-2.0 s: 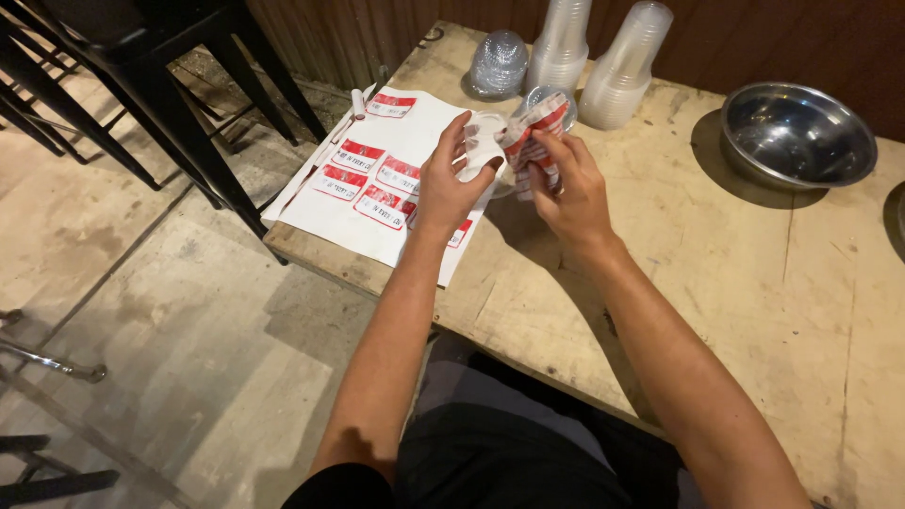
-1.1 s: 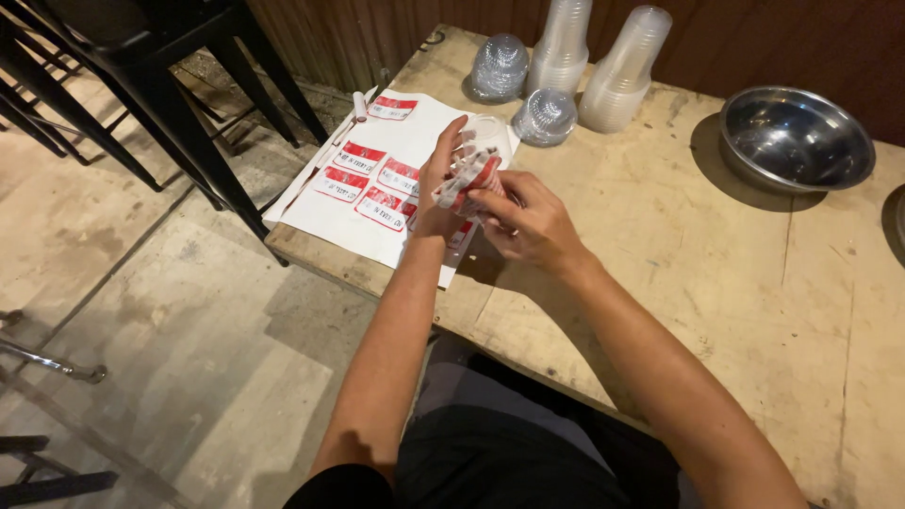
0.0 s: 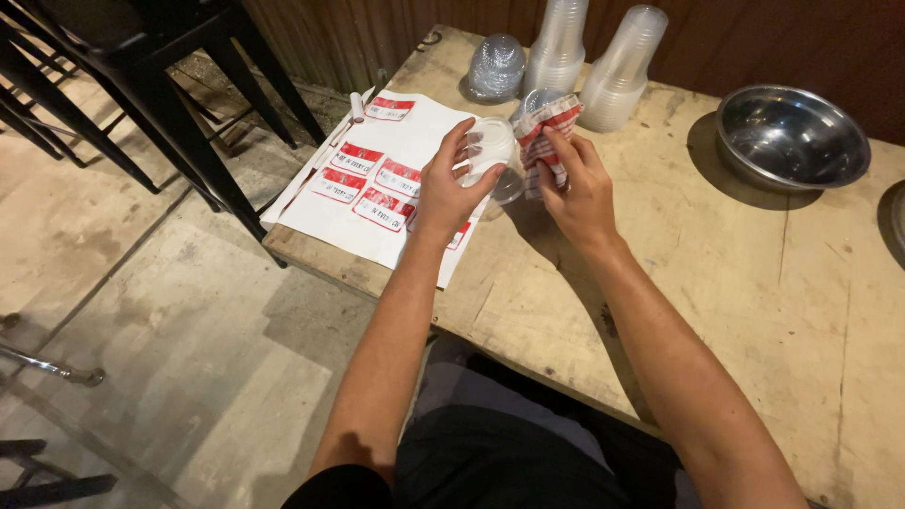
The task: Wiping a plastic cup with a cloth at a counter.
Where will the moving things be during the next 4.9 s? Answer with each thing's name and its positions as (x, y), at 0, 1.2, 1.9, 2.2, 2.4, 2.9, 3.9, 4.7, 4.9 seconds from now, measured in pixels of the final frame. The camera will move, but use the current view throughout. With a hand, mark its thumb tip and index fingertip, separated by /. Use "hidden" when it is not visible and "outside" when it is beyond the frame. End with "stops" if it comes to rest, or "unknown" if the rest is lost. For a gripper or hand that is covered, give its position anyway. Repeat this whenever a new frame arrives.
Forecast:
clear plastic cup: (488, 156) (483, 155) (484, 154) (480, 148) (484, 149) (485, 156) (584, 144) (707, 173) (729, 185)
red and white checked cloth: (546, 137) (526, 153) (538, 139) (478, 180) (485, 170) (539, 142) (645, 138) (791, 167) (819, 178)
left hand: (503, 170)/(471, 119) (492, 172)/(466, 119) (497, 166)/(464, 119) (490, 175)/(460, 123) (496, 175)/(465, 119) (499, 168)/(468, 120) (590, 159)/(573, 101) (715, 179)/(714, 115) (740, 190)/(739, 127)
right hand: (542, 165)/(545, 130) (536, 180)/(531, 140) (541, 173)/(550, 127) (494, 212)/(488, 178) (503, 201)/(496, 170) (542, 173)/(547, 132) (642, 167)/(665, 123) (776, 197)/(821, 157) (799, 208)/(854, 169)

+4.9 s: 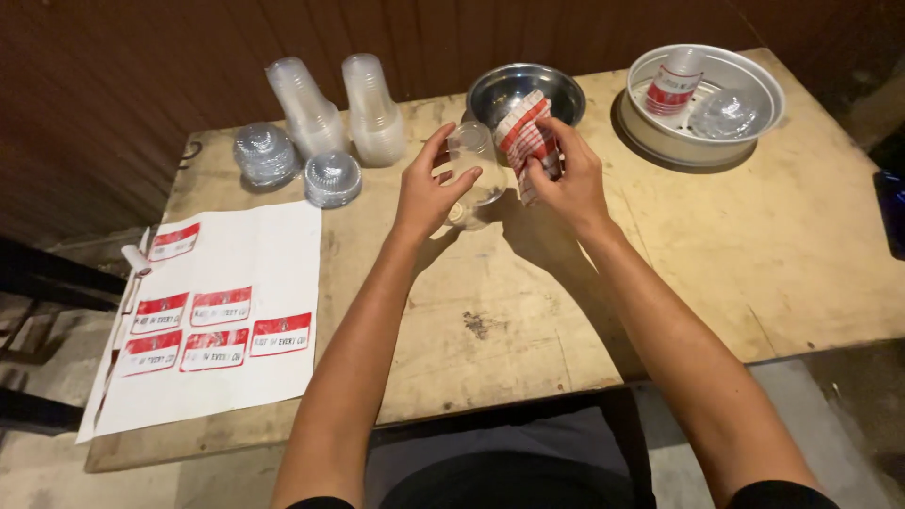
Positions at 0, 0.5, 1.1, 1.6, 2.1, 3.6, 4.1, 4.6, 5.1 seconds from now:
clear plastic cup: (474, 170) (460, 179) (455, 186) (465, 194) (459, 192) (465, 198) (458, 194) (457, 190) (462, 198)
red and white checked cloth: (526, 134) (505, 166) (490, 170) (509, 164) (498, 170) (508, 169) (490, 183) (463, 198) (494, 177)
left hand: (482, 171)/(452, 122) (471, 182)/(439, 139) (465, 195)/(438, 145) (472, 198)/(441, 151) (467, 195)/(438, 153) (468, 200)/(440, 153) (463, 202)/(437, 153) (462, 211)/(441, 154) (466, 204)/(441, 156)
right hand: (531, 161)/(540, 118) (510, 196)/(513, 159) (496, 201)/(498, 164) (512, 186)/(517, 148) (506, 201)/(501, 167) (512, 198)/(508, 161) (499, 213)/(497, 176) (479, 222)/(468, 192) (502, 203)/(500, 168)

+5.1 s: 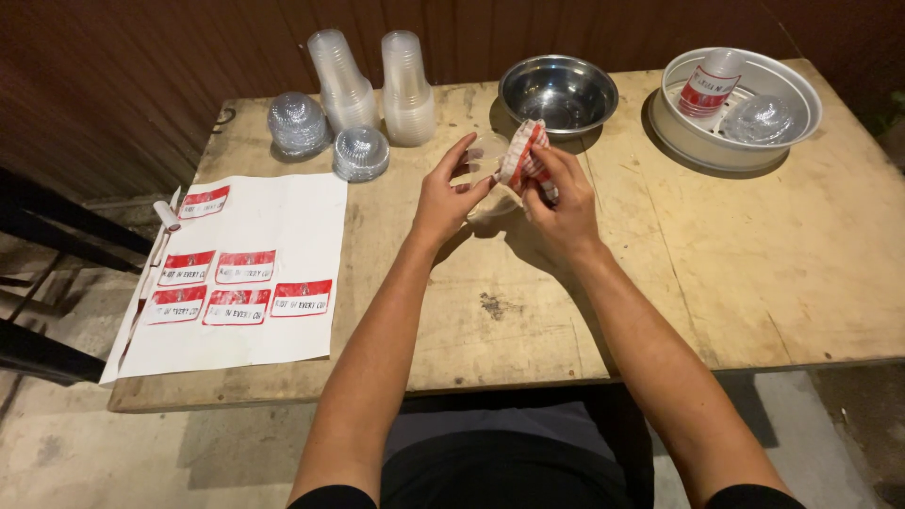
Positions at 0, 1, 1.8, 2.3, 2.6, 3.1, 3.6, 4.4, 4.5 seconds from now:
clear plastic cup: (489, 177) (489, 164) (490, 179) (490, 178) (489, 173) (483, 168) (499, 181) (482, 180) (468, 176)
red and white checked cloth: (525, 157) (484, 188) (531, 158) (541, 153) (535, 156) (500, 172) (549, 152) (527, 168) (514, 162)
left hand: (493, 183)/(472, 133) (492, 191)/(471, 134) (496, 183)/(475, 133) (495, 180)/(469, 132) (495, 177)/(473, 129) (490, 188)/(474, 132) (504, 182)/(479, 132) (494, 183)/(466, 136) (479, 182)/(449, 133)
right hand: (530, 184)/(532, 147) (498, 214)/(494, 181) (534, 185)/(538, 148) (544, 180)/(549, 143) (539, 182)/(547, 146) (511, 201)/(511, 167) (550, 180)/(557, 143) (528, 190)/(534, 150) (517, 189)/(521, 150)

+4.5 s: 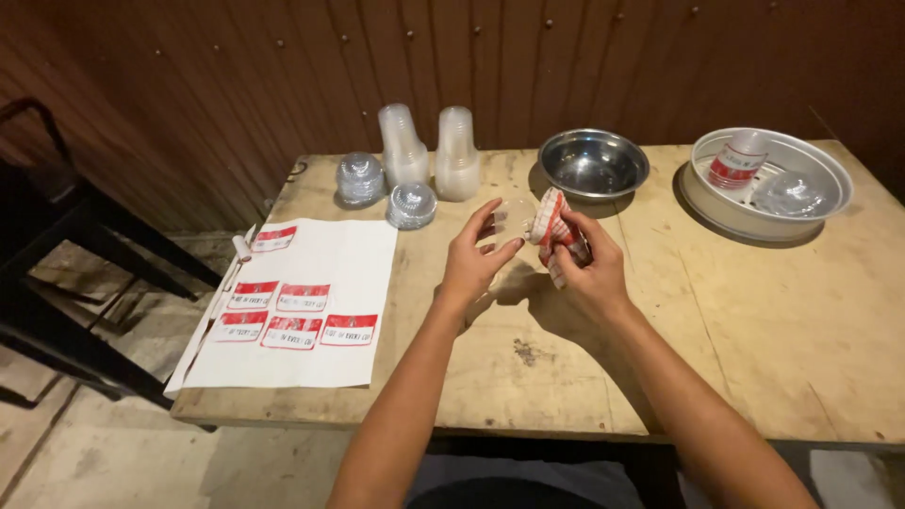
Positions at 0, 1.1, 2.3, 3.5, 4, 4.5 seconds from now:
clear plastic cup: (512, 236) (349, 260) (322, 286) (325, 289) (327, 292) (331, 294)
red and white checked cloth: (554, 226) (379, 240) (318, 310) (333, 309) (336, 301) (363, 273)
left hand: (522, 242)/(497, 198) (356, 268)/(320, 232) (340, 308)/(303, 269) (335, 310)/(299, 265) (341, 315)/(305, 266) (336, 305)/(299, 267)
right hand: (556, 251)/(562, 217) (393, 260)/(380, 227) (348, 321)/(321, 307) (358, 329)/(339, 305) (361, 316)/(338, 297) (375, 294)/(362, 265)

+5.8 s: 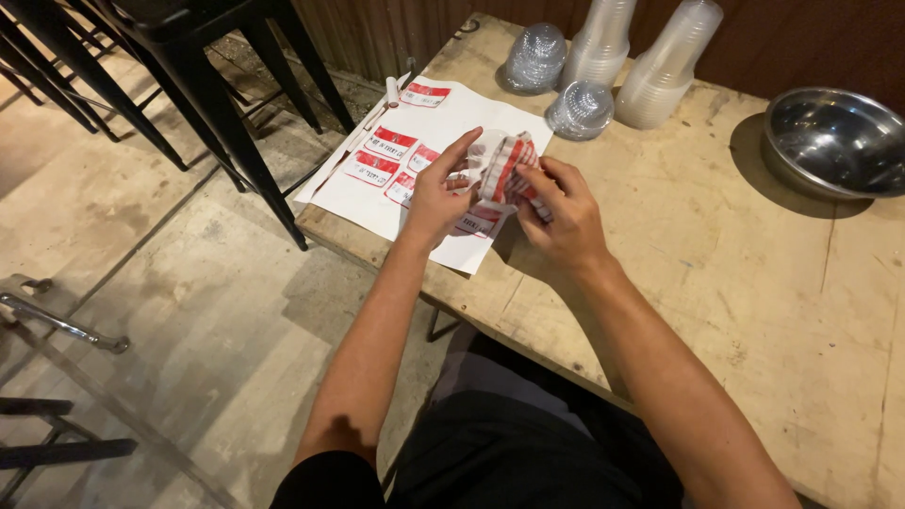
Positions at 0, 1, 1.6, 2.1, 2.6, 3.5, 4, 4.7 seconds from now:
red and white checked cloth: (511, 170) (537, 161) (484, 191) (521, 168) (538, 160) (486, 192) (520, 168) (543, 161)
left hand: (485, 190)/(480, 128) (491, 182)/(474, 128) (489, 201)/(484, 137) (485, 188)/(477, 132) (491, 184)/(475, 131) (461, 204)/(481, 134) (486, 187)/(478, 132) (496, 185)/(482, 131)
right hand: (523, 197)/(521, 166) (538, 187)/(543, 151) (502, 214)/(494, 189) (526, 194)/(527, 161) (542, 188)/(543, 151) (503, 214)/(494, 188) (526, 196)/(525, 163) (544, 183)/(550, 147)

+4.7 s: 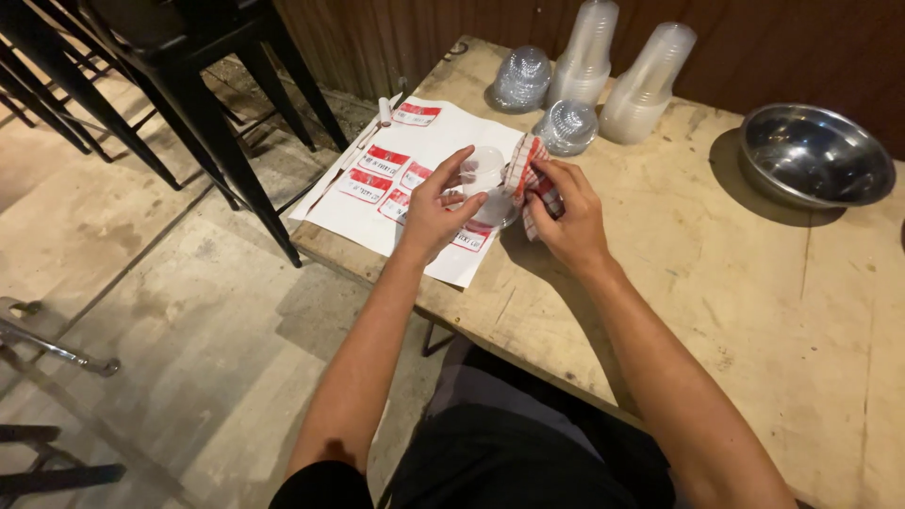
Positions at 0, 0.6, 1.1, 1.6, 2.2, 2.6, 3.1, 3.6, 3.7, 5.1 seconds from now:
clear plastic cup: (489, 184) (560, 187) (651, 190) (723, 217) (739, 228) (740, 225) (823, 159) outside outside outside
red and white checked cloth: (529, 174) (608, 179) (704, 189) (784, 220) (797, 239) (796, 240) (872, 188) outside outside outside
left hand: (484, 198)/(469, 146) (560, 195)/(554, 140) (652, 200)/(660, 142) (726, 226)/(748, 164) (745, 240)/(758, 177) (740, 242)/(758, 174) (796, 189)/(841, 108) (885, 113)/outside (892, 102)/outside outside
right hand: (530, 195)/(534, 160) (604, 197)/(613, 162) (694, 209)/(715, 176) (767, 239)/(798, 207) (778, 254)/(811, 225) (778, 253)/(809, 224) (846, 208)/(896, 170) outside outside outside

